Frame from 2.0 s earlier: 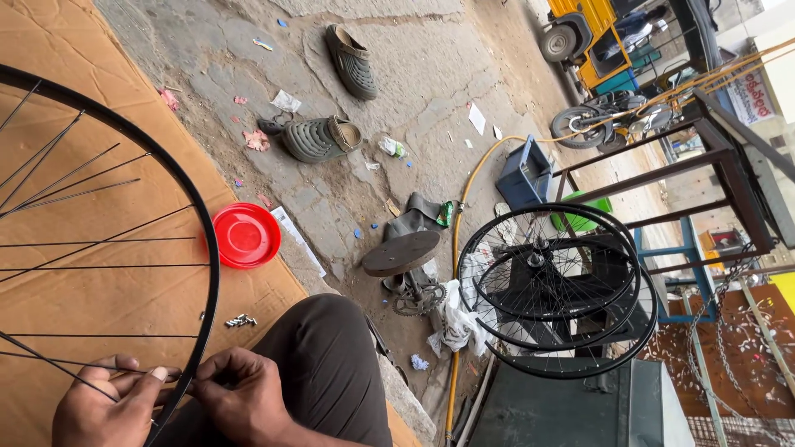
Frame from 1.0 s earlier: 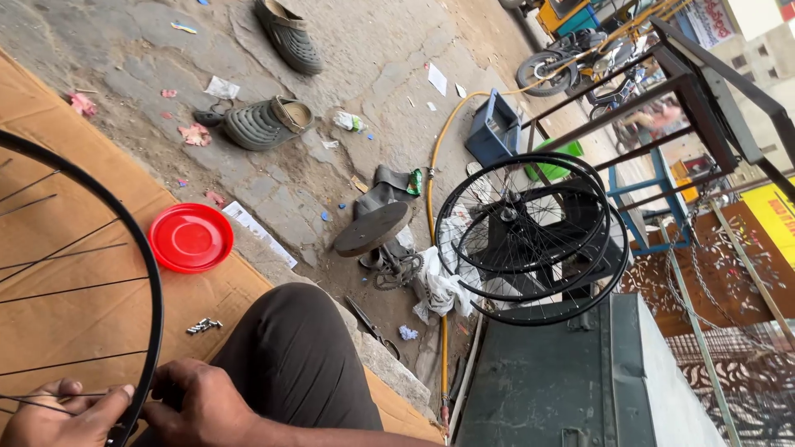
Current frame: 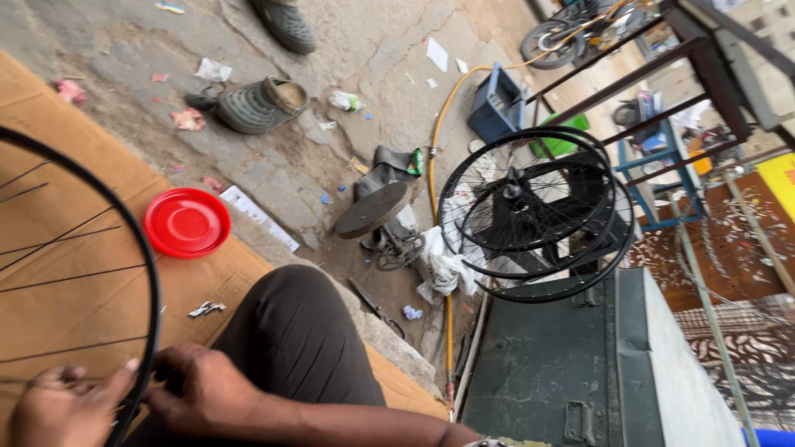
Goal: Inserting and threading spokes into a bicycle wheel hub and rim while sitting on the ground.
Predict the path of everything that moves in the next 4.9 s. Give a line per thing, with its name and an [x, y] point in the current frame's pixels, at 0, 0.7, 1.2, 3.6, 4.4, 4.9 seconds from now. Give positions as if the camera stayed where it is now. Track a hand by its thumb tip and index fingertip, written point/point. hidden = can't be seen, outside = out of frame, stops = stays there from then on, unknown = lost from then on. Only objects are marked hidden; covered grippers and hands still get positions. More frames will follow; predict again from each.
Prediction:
black spoked bicycle wheel: [37, 279] outside outside outside outside outside
left hand: [130, 376]/[110, 385] [159, 363]/[134, 360] [161, 362]/[137, 363] [130, 366]/[100, 364] [95, 382]/[67, 384] [93, 387]/[74, 391]
right hand: [152, 399]/[156, 379] [216, 291]/[208, 284] [204, 316]/[190, 313] outside outside outside

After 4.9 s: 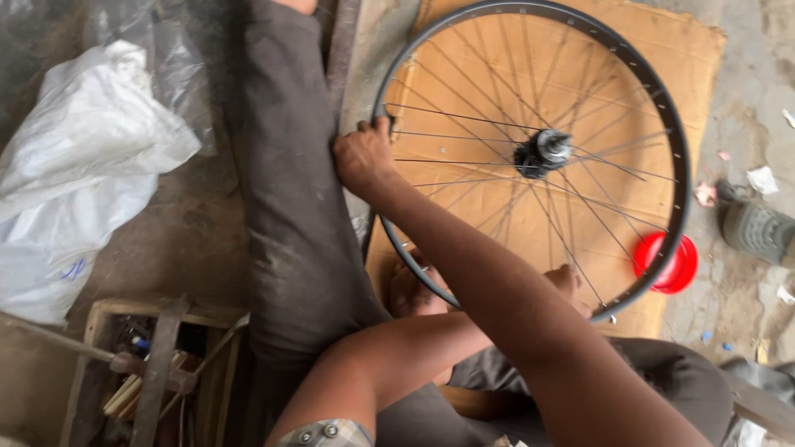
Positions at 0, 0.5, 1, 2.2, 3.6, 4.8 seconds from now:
black spoked bicycle wheel: [539, 155] [525, 166] [521, 174] [521, 142] [523, 151] outside
left hand: [527, 281]/[514, 271] [576, 312]/[552, 293] [548, 334]/[543, 333] [572, 304]/[565, 293] [557, 309]/[540, 282] unknown
right hand: [349, 162]/[347, 162] [634, 263]/[634, 262] [585, 362]/[580, 357] [569, 328]/[574, 327] [541, 347]/[544, 341] outside

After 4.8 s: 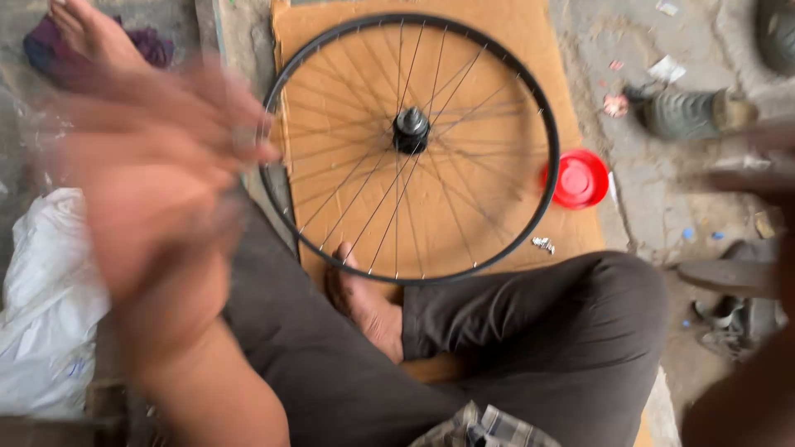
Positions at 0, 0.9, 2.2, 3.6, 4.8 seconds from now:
black spoked bicycle wheel: [410, 137] [410, 137] [420, 121] [409, 121] [405, 119]
left hand: [240, 185]/[207, 70] [288, 157]/[285, 124] [429, 178]/[434, 178] [456, 202]/[465, 196] [461, 210]/[470, 204]
right hand: [677, 194]/[682, 110] [601, 124]/[589, 94] [451, 146]/[452, 141] [481, 130]/[485, 120] [433, 92]/[422, 92]

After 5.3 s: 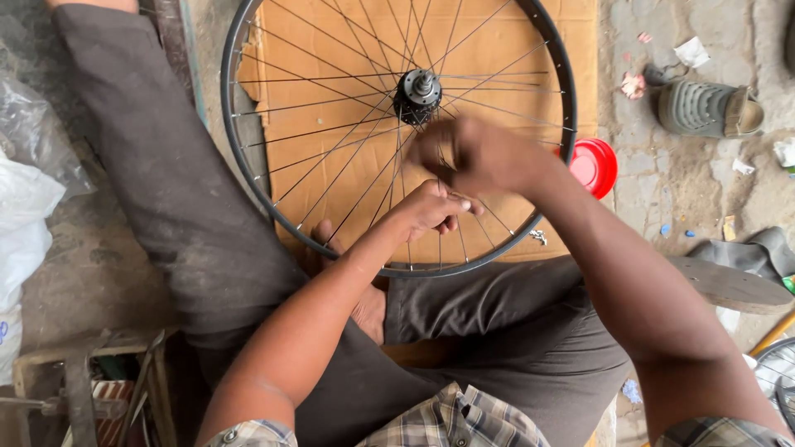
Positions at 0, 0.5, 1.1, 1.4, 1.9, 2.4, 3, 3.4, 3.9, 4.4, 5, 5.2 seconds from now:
black spoked bicycle wheel: [415, 102] [396, 102] [394, 101] [380, 91] [374, 86] [377, 86] [375, 88] [381, 91] stops
left hand: [466, 207]/[472, 209] [456, 201]/[462, 195] [455, 199]/[456, 198] [469, 217]/[469, 216] [463, 212]/[462, 202] stops
right hand: [440, 170]/[423, 168] [554, 211]/[546, 205] [523, 228]/[531, 224] [533, 227]/[529, 223] [488, 238]/[496, 233] [484, 236]/[497, 230] [482, 246]/[485, 240] [514, 216]/[523, 206] [504, 218]/[512, 217] [510, 218]/[509, 218] [502, 211]/[511, 216] [500, 216]/[513, 217]

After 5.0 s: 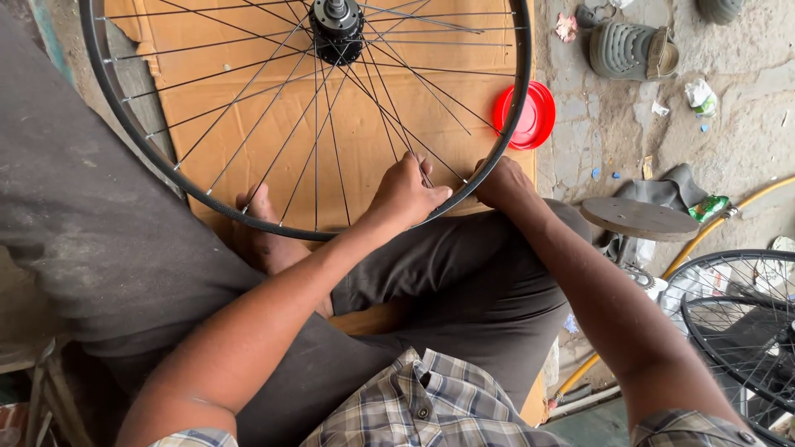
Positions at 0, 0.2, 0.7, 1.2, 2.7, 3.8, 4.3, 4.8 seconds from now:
black spoked bicycle wheel: [335, 37] [336, 40] [338, 30] [343, 43] [346, 31] [355, 24] [353, 31] [357, 45]
left hand: [443, 191]/[425, 172] [440, 191]/[424, 173] [400, 201]/[381, 187] [425, 194]/[419, 190] [433, 185]/[424, 182] [435, 199]/[417, 175] [429, 200]/[413, 176] [430, 211]/[411, 184]
right hand: [469, 180]/[478, 186] [466, 185]/[480, 187] [470, 182]/[478, 176] [488, 174]/[495, 178] [429, 219]/[432, 220] [428, 218]/[430, 220] [424, 225]/[426, 222] [475, 205]/[474, 159]

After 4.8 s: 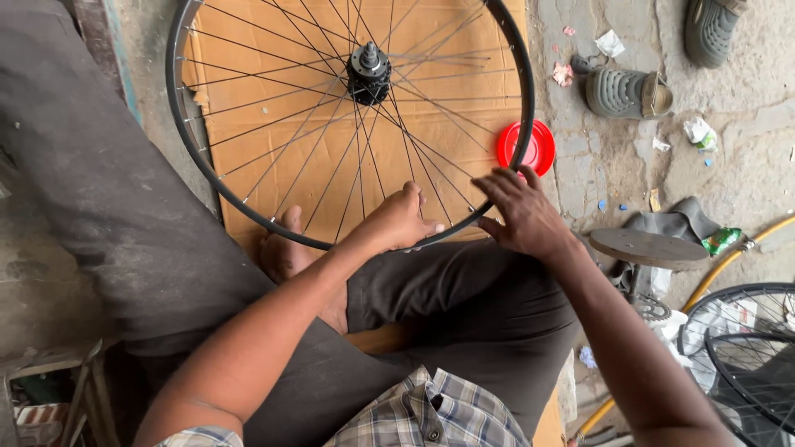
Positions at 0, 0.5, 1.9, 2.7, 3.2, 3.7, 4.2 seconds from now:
black spoked bicycle wheel: [366, 79] [354, 74] [356, 70] [359, 65] [346, 70] [353, 70] [356, 63]
left hand: [435, 229]/[417, 204] [306, 196]/[300, 192] [420, 181]/[424, 182] [441, 206]/[440, 207] [436, 203]/[435, 200] [439, 206]/[437, 207] [447, 207]/[439, 197]
right hand: [478, 223]/[476, 179] [342, 264]/[356, 236] [508, 201]/[502, 190] [497, 200]/[497, 196] [450, 232]/[452, 230] [451, 228]/[454, 229] [451, 222]/[450, 220]

